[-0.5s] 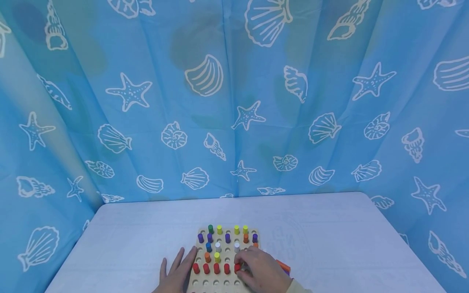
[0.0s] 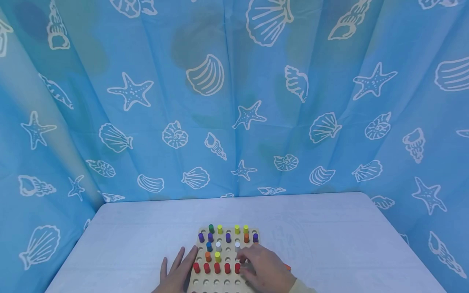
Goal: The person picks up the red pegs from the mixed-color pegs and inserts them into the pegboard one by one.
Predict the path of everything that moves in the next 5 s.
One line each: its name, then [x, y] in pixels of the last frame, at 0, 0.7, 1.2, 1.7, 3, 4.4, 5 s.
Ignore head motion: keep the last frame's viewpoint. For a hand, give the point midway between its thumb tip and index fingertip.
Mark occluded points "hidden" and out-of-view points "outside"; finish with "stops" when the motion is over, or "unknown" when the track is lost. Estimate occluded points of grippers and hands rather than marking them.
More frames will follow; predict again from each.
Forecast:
right hand: [240, 261] [254, 249] [265, 247] [277, 251] [289, 267] [289, 280] [290, 278]

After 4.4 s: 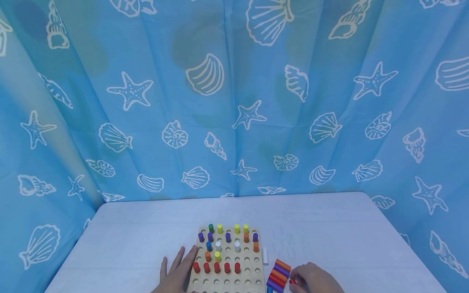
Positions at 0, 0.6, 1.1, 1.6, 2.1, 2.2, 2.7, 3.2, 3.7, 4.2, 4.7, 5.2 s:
red peg: [294, 282] [294, 280] [292, 276] [289, 273] [286, 271] [286, 270] [282, 268] [277, 266] [273, 265] [267, 264] [261, 265] [256, 266]
right hand: [289, 280] [290, 278] [287, 274] [286, 270] [284, 267] [283, 267] [280, 265] [276, 265] [271, 263] [266, 261] [260, 262] [256, 262]

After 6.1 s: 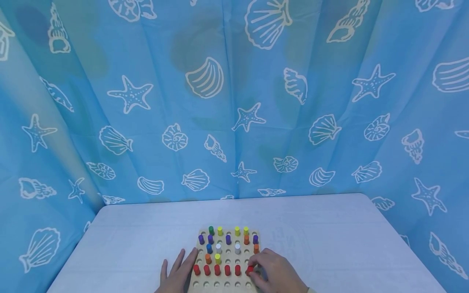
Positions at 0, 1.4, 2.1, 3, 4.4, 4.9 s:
right hand: [251, 267] [252, 266] [262, 259] [272, 266] [276, 281] [272, 284]

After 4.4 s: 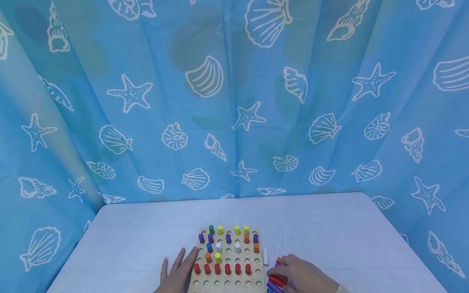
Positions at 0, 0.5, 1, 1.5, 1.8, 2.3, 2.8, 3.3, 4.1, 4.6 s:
red peg: [277, 281] [275, 282] [273, 281] [274, 277] [273, 273] [271, 269] [270, 266] [266, 263] [261, 262] [259, 264]
right hand: [276, 280] [273, 283] [271, 282] [272, 277] [271, 274] [269, 269] [269, 265] [265, 261] [260, 260] [259, 263]

